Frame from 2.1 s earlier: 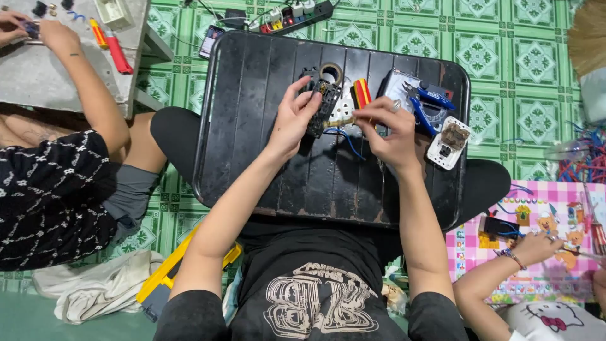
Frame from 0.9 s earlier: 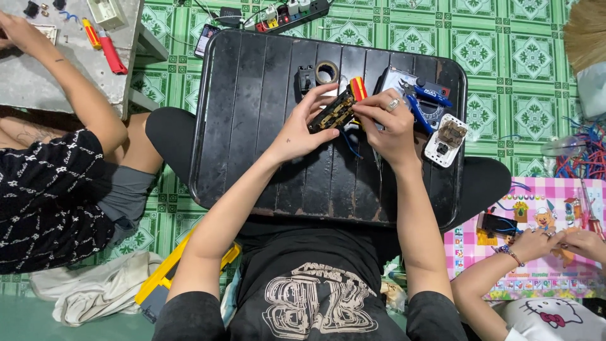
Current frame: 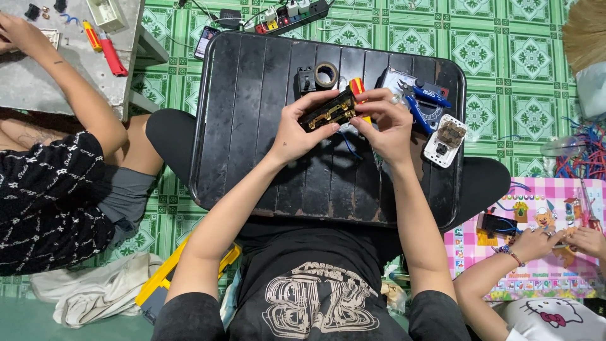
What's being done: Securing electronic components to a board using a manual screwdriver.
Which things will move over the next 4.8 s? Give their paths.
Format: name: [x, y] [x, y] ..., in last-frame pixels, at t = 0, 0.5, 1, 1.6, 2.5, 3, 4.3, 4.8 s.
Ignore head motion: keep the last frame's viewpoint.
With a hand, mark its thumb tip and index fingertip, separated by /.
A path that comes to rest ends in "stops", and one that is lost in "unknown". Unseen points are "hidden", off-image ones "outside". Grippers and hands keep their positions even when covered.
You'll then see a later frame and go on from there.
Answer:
black socket base with brass contacts: [328, 111] [330, 113] [327, 113] [325, 115] [330, 108] [345, 100] [345, 109] [343, 115]
brass contact strip: [332, 117] [334, 117] [331, 119] [329, 120] [333, 113] [346, 105] [345, 114] [343, 120]
left hand: [342, 127]/[338, 93] [341, 124]/[338, 94] [339, 122]/[337, 96] [341, 130]/[334, 98] [341, 121]/[333, 86] [334, 111]/[329, 79] [330, 108]/[332, 94] [328, 105]/[329, 96]
right hand: [351, 117]/[355, 105] [352, 112]/[355, 109] [349, 113]/[351, 109] [347, 119]/[353, 114] [346, 112]/[358, 87] [351, 112]/[370, 82] [350, 111]/[355, 93] [358, 103]/[350, 97]

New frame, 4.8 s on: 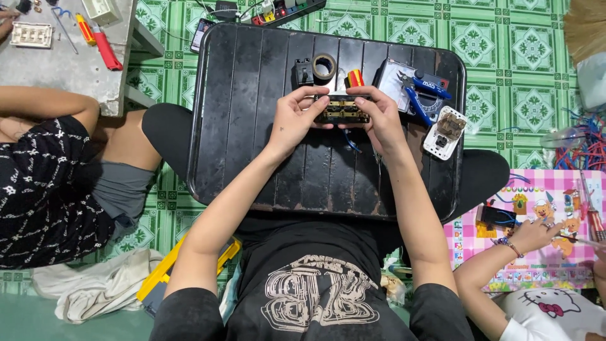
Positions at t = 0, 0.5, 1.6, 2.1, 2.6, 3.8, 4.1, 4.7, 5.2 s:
black socket base with brass contacts: [342, 109] [342, 108] [349, 103] [394, 80] [432, 64] [340, 98] [341, 107] stops
brass contact strip: [342, 114] [343, 113] [349, 111] [391, 86] [426, 68] [337, 104] [339, 113] stops
left hand: [326, 98]/[327, 89] [324, 95]/[327, 89] [333, 111]/[327, 71] [269, 76]/[272, 69] [247, 78]/[250, 72] [327, 102]/[324, 91] [328, 103]/[325, 97] [325, 102]/[324, 99] [324, 99]/[324, 94]
right hand: [357, 97]/[349, 90] [370, 96]/[352, 88] [372, 108]/[365, 85] [413, 96]/[417, 70] [437, 88]/[459, 67] [356, 112]/[353, 102] [358, 125]/[357, 121] [350, 125]/[351, 124] [353, 123]/[353, 121]

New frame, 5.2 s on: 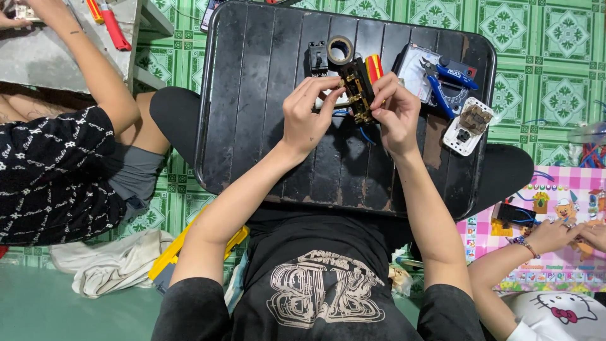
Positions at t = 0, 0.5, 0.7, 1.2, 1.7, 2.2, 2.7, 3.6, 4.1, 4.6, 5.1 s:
black socket base with brass contacts: [359, 92] [365, 96] [337, 134] [337, 134] [337, 134] [337, 134] [337, 134] [337, 134] [338, 133] [341, 122] [343, 128]
brass contact strip: [352, 100] [349, 105] [349, 108] [356, 103] [371, 91] [371, 92] [373, 90] [367, 90] [381, 77] [358, 110] [345, 128]
left hand: [341, 85]/[342, 80] [343, 87]/[339, 83] [341, 89]/[335, 90] [335, 96]/[334, 98] [347, 97]/[348, 85] [346, 96]/[350, 88] [352, 100]/[351, 75] [336, 91]/[342, 80] [342, 144]/[329, 116] [327, 140]/[328, 110] [332, 133]/[329, 128]
right hand: [371, 111]/[370, 110] [380, 98]/[375, 98] [364, 108]/[357, 99] [350, 108]/[356, 88] [369, 92]/[371, 84] [370, 92]/[370, 85] [369, 90]/[369, 85] [377, 85]/[374, 75] [395, 79]/[393, 69] [365, 114]/[364, 103] [360, 132]/[357, 127]

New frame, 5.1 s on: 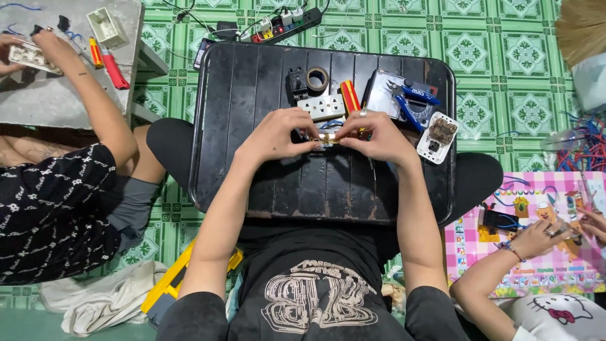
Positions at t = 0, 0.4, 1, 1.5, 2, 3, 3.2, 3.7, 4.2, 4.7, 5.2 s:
black socket base with brass contacts: [327, 140] [326, 139] [325, 139] [327, 136] [327, 136] [321, 138] [321, 137] [321, 135] [320, 139] [310, 149] [314, 143]
left hand: [316, 144]/[313, 140] [312, 141]/[308, 140] [310, 142]/[306, 141] [310, 139]/[305, 137] [313, 136]/[308, 136] [311, 140]/[309, 137] [311, 139]/[309, 137] [316, 138]/[315, 134] [321, 131]/[319, 127] [323, 136]/[303, 139] [324, 131]/[305, 136]
right hand: [342, 142]/[339, 138] [344, 144]/[340, 140] [344, 143]/[340, 139] [346, 142]/[345, 140] [347, 142]/[346, 140] [316, 100]/[325, 107] [314, 103]/[325, 107] [322, 107]/[329, 108] [328, 111]/[333, 117] [323, 120]/[334, 124] [325, 120]/[334, 124]

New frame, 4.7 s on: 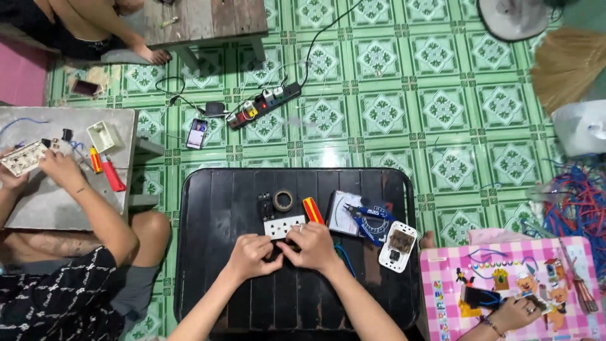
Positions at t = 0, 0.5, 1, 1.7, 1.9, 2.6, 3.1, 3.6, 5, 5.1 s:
black socket base with brass contacts: [278, 250] [277, 249] [277, 252] [279, 249] [285, 247] [289, 248] [291, 252] [290, 246] [284, 260] [284, 261]
brass contact strip: hidden hidden hidden [279, 252] [285, 251] [289, 251] [292, 255] [291, 249] [285, 263] [284, 265]
red and yellow screwdriver: [313, 212] [313, 212] [313, 212] [313, 212] [313, 212] [313, 212] [313, 212] [313, 212] [341, 220] [324, 212]
left hand: [283, 252]/[263, 259] [282, 250]/[263, 258] [280, 253]/[257, 258] [269, 245]/[257, 249] [280, 252]/[278, 251] [285, 252]/[281, 253] [285, 253]/[282, 249] [285, 252]/[289, 241] [282, 269]/[289, 250] [282, 271]/[291, 250]
right hand: [279, 242]/[291, 242] [283, 238]/[292, 240] [282, 242]/[291, 246] [291, 250]/[290, 253] [290, 251]/[291, 251] [298, 248]/[300, 252] [334, 239]/[333, 241] [318, 233]/[323, 235] [333, 237]/[325, 237] [329, 232]/[324, 233]

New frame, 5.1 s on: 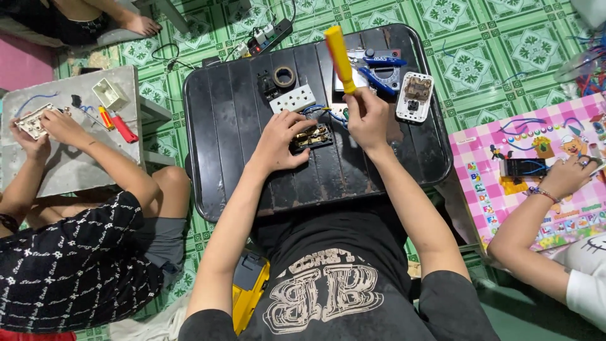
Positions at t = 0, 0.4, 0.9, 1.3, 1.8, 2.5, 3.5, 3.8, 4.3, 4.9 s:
black socket base with brass contacts: [311, 137] [305, 137] [301, 135] [303, 128] [301, 123] [305, 123] [306, 126] stops
brass contact strip: [312, 141] [308, 141] [303, 139] [304, 130] hidden hidden hidden hidden hidden hidden
red and yellow screwdriver: [341, 62] [320, 91] stops
short blue wire: [337, 117] [337, 117] [337, 117] [336, 119] [323, 111] [323, 111] [324, 111] [323, 112] [322, 122] [324, 124]
left hand: [310, 150]/[316, 123] [309, 148]/[311, 124] [313, 143]/[314, 117] [312, 135]/[311, 108] [309, 131]/[308, 105] [313, 132]/[312, 107] [314, 133]/[313, 112] stops
right hand: [350, 94]/[345, 98] [345, 106]/[348, 106] [337, 138]/[353, 136] [334, 125]/[338, 125] [331, 109]/[329, 110] [334, 109]/[331, 112] [331, 111]/[327, 114] [329, 113]/[326, 118] [323, 118]/[323, 121] [325, 117]/[324, 123]

